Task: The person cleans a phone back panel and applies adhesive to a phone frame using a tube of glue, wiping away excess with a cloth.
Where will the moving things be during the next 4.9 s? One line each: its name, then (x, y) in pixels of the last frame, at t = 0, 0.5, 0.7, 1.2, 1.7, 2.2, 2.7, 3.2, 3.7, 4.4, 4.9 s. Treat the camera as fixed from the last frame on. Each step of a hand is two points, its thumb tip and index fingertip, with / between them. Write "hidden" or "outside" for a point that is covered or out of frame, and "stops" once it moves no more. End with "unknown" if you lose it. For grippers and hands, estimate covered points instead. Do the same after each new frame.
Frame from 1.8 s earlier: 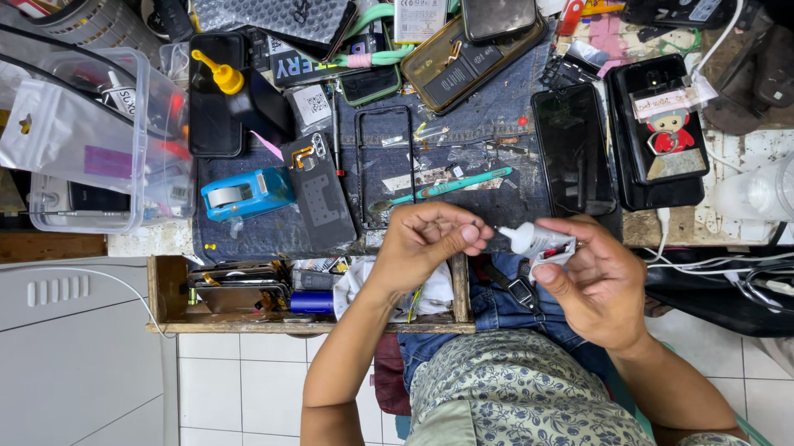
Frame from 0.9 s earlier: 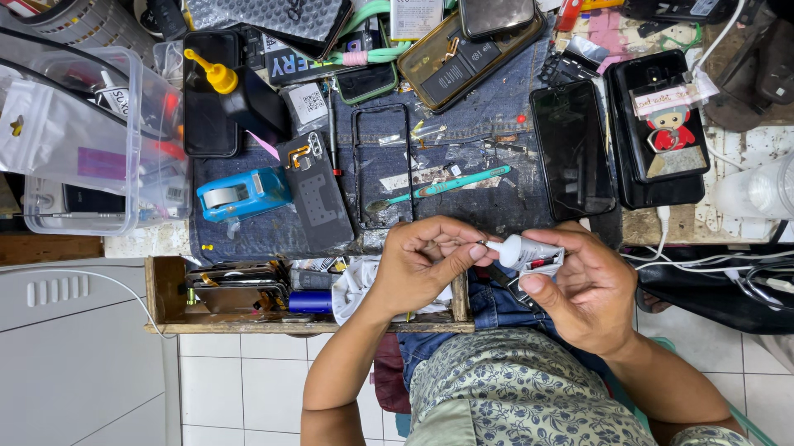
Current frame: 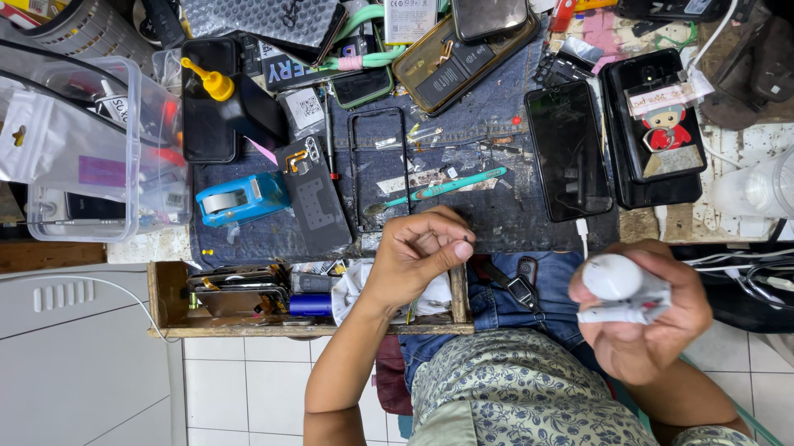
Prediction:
white glue tube: (623, 290) (528, 272) (524, 267) (524, 265) (548, 246) (525, 269) (523, 240) (483, 90) (488, 82) stops
left hand: (468, 250)/(470, 238) (459, 243)/(463, 236) (460, 242)/(469, 241) (460, 243)/(470, 244) (471, 245)/(466, 234) (470, 254)/(466, 238) (435, 247)/(428, 237) (372, 242)/(365, 235) (381, 189)/(379, 187) (293, 252)/(292, 250) (285, 270)/(285, 268)
right hand: (606, 314)/(616, 252) (526, 297)/(537, 250) (520, 291)/(531, 247) (520, 287)/(532, 245) (538, 273)/(559, 229) (517, 287)/(530, 247) (516, 257)/(530, 213) (485, 97)/(481, 55) (405, 226)/(420, 220) (401, 245)/(377, 206) (390, 167)/(324, 168)

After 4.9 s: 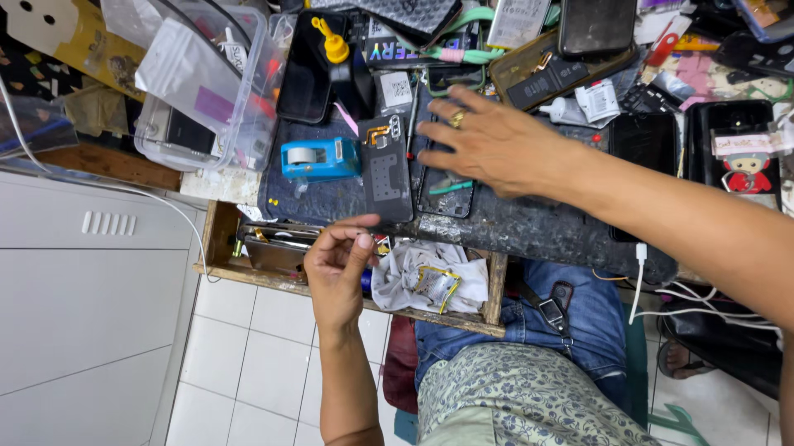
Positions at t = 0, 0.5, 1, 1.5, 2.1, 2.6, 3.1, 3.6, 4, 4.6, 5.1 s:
dark blue phone frame: (448, 171) (449, 160) (467, 221) (482, 231) (455, 225) (496, 237) (505, 263) (491, 263) stops
tiny dark side-button strip: hidden (367, 242) (431, 302) (467, 307) hidden hidden (474, 274) (480, 280) hidden hidden hidden
left hand: (368, 235)/(367, 235) (366, 246)/(365, 245) (426, 301)/(431, 298) (461, 305)/(461, 297) (462, 302)/(464, 297) (508, 321)/(508, 299) (474, 279)/(470, 272) (479, 286)/(475, 279) (478, 284)/(475, 279) (473, 276)/(475, 268) (472, 275)/(473, 265)
right hand: (482, 166)/(423, 154) (441, 146)/(423, 135) (480, 200)/(448, 204) (482, 220)/(452, 220) (536, 245)/(568, 165) (489, 280)/(513, 199) (506, 309)/(533, 187) (491, 317)/(520, 192) (488, 311)/(520, 189) (485, 303)/(526, 183) (484, 304)/(525, 185)

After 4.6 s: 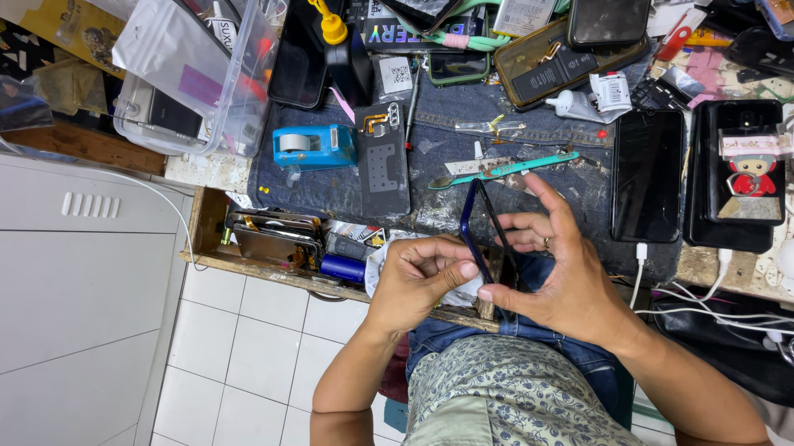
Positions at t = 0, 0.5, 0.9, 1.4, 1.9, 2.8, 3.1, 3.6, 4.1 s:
white glue tube: (592, 100) (592, 100) (592, 100) (592, 100) (592, 100) (592, 100) (601, 103) (670, 116) (572, 193)
dark blue phone frame: (489, 248) (490, 250) (490, 258) (499, 241) (486, 239) (443, 181) (457, 180) stops
left hand: (472, 268)/(474, 260) (471, 267)/(472, 256) (473, 269)/(472, 261) (436, 249)/(443, 256) (417, 244)/(393, 179) (344, 231)/(324, 212) (353, 240)/(372, 248) (545, 215)/(542, 209) outside
right hand: (484, 297)/(532, 173) (483, 297)/(530, 175) (486, 302)/(524, 179) (499, 295)/(551, 174) (497, 282)/(530, 183) (457, 221)/(470, 143) (636, 89)/(667, 78) (715, 106)/(726, 89) (623, 195)/(625, 173)

